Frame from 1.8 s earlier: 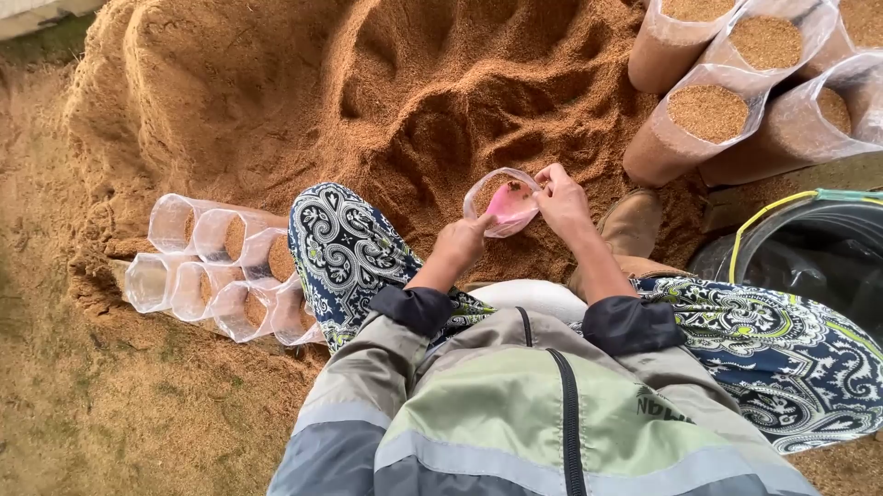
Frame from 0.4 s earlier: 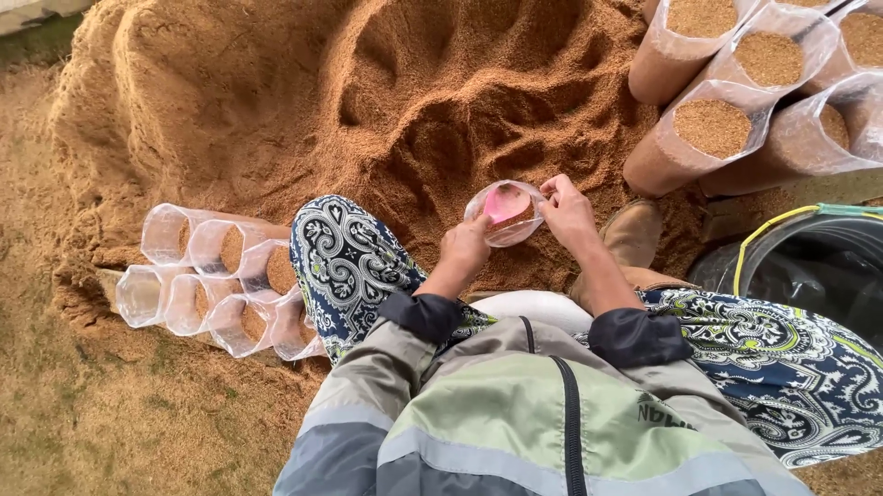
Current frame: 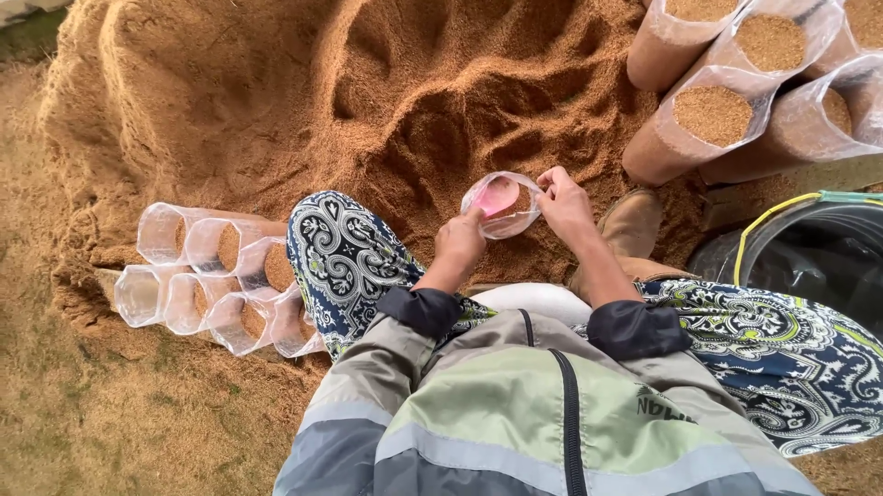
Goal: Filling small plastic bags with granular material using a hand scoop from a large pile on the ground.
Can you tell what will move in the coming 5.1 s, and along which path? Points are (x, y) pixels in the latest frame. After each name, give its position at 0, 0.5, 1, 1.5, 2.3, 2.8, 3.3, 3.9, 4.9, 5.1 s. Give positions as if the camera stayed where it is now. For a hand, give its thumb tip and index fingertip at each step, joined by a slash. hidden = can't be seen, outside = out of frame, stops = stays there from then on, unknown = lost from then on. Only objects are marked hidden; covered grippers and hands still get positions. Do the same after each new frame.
pink plastic scoop: (495, 198) (501, 198) (509, 209) (506, 211) (502, 215) (517, 166) (522, 209) (519, 210) (503, 215) (502, 214)
left hand: (473, 230)/(487, 223) (480, 232)/(492, 218) (487, 240)/(503, 231) (479, 242)/(493, 237) (471, 243)/(485, 235) (513, 230)/(503, 185) (496, 237)/(493, 237) (500, 236)/(496, 241) (469, 213)/(471, 197) (470, 211)/(476, 194)
right hand: (535, 202)/(536, 189) (540, 203)/(538, 190) (539, 206)/(538, 192) (539, 204)/(538, 190) (537, 205)/(538, 191) (502, 205)/(499, 215) (535, 190)/(529, 190) (529, 196)/(519, 193) (525, 214)/(517, 211) (522, 214)/(518, 213)

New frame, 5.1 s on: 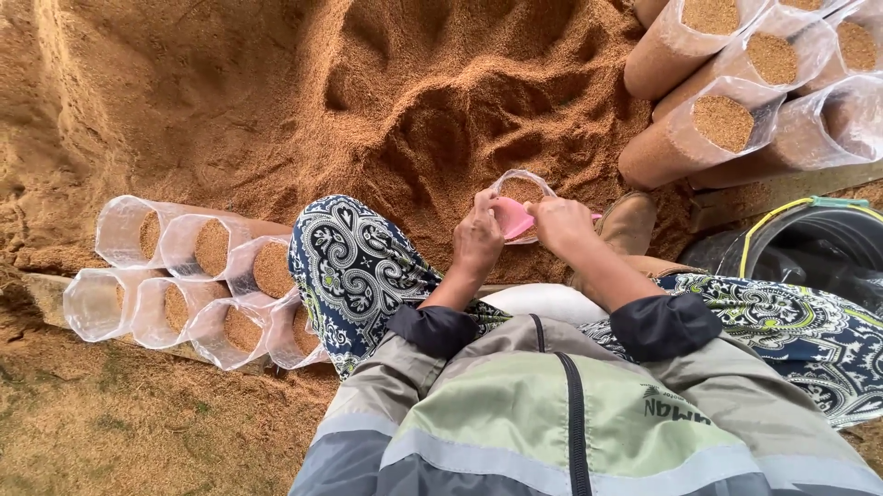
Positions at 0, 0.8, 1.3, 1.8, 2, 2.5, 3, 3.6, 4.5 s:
pink plastic scoop: (516, 218) (517, 204) (518, 196) (523, 197) (528, 194) (520, 221) (522, 214) (522, 206) (532, 215)
right hand: (537, 218)/(531, 217) (534, 214)/(532, 213) (537, 211)/(536, 211) (539, 210)/(536, 211) (549, 209)/(544, 207) (540, 234)/(535, 226) (543, 235)/(540, 221) (543, 226)/(538, 211) (556, 229)/(549, 217)

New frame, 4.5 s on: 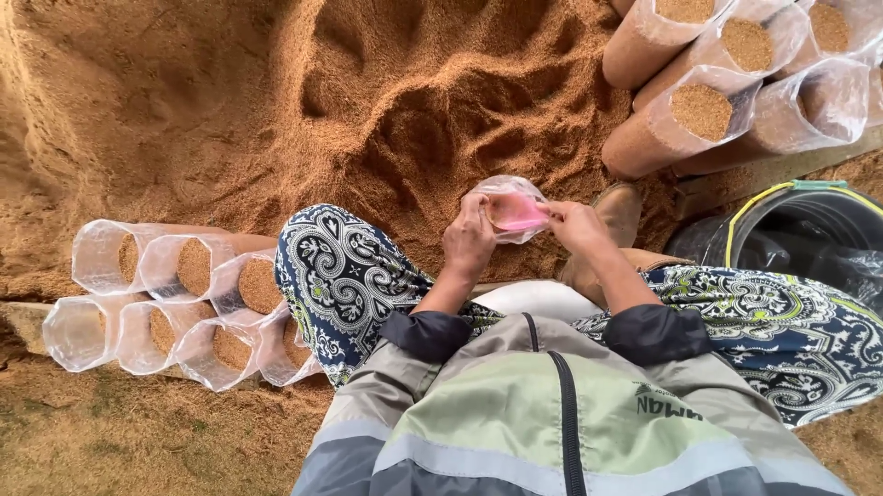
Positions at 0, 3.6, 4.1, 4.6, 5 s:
pink plastic scoop: (520, 214) hidden (785, 76) outside (813, 273)
filled clear plastic bag: (508, 209) (25, 280) (25, 280) hidden hidden
left hand: (478, 216)/(486, 207) (25, 293)/outside (263, 114)/(245, 75) (364, 154)/(362, 144) (364, 160)/(355, 150)

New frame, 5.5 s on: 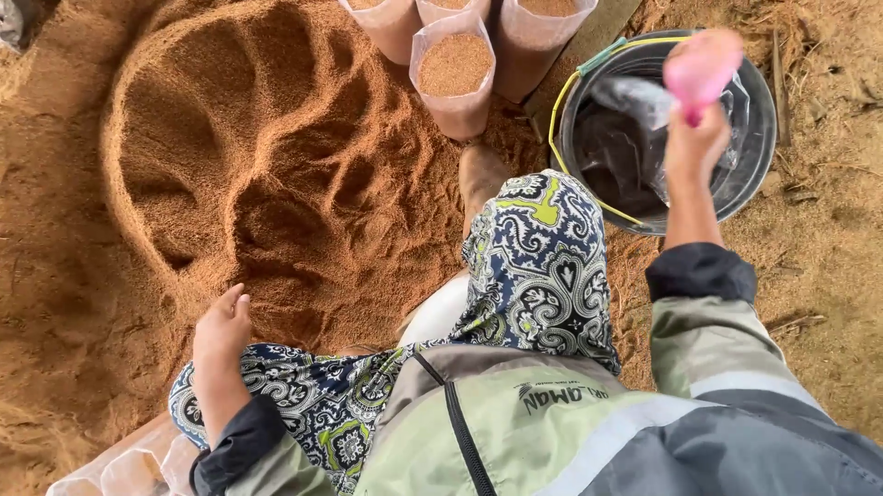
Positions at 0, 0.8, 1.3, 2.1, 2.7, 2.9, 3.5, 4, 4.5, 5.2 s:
pink plastic scoop: (700, 77) (355, 232) (368, 223) (355, 257) (359, 222) (363, 208) (369, 194) (373, 196) (347, 212) (336, 165)
empty clear plastic bag: (646, 105) (360, 150) (374, 161) (359, 191) (342, 249) (362, 271) (345, 247) (346, 256) (362, 256) (230, 241)
left hand: (248, 299)/(245, 289) (347, 269)/(311, 209) (352, 268)/(360, 253) (349, 282)/(344, 266) (356, 260)/(350, 255) (344, 256)/(342, 252) (320, 257)/(321, 247) (306, 256)/(314, 249) (340, 251)/(331, 235) (233, 263)/(208, 237)
right hand: (679, 112)/(683, 115) (382, 249)/(387, 246) (381, 243)/(391, 249) (366, 266)/(370, 269) (385, 246)/(390, 244) (374, 247)/(374, 248) (396, 231)/(393, 221) (356, 225)/(366, 229) (369, 237)/(377, 209) (356, 197)/(364, 178)

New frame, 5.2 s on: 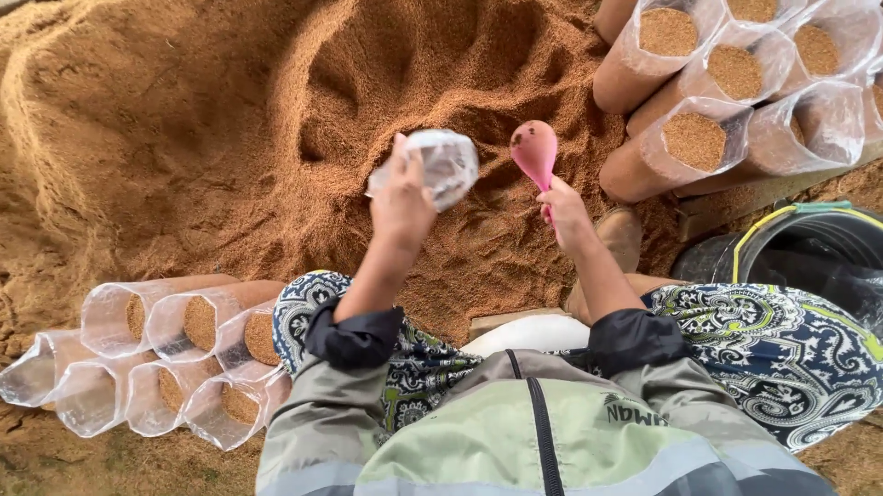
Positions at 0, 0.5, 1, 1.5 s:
pink plastic scoop: (535, 157) (493, 160) (531, 145) (577, 127)
empty clear plastic bag: (432, 168) (383, 124) (354, 115) (337, 115)
left hand: (422, 188)/(414, 153) (390, 153)/(360, 125) (375, 142)/(326, 112) (350, 148)/(315, 119)
right hand: (539, 194)/(544, 182) (506, 195)/(506, 182) (613, 8)/outside (610, 153)/(601, 145)

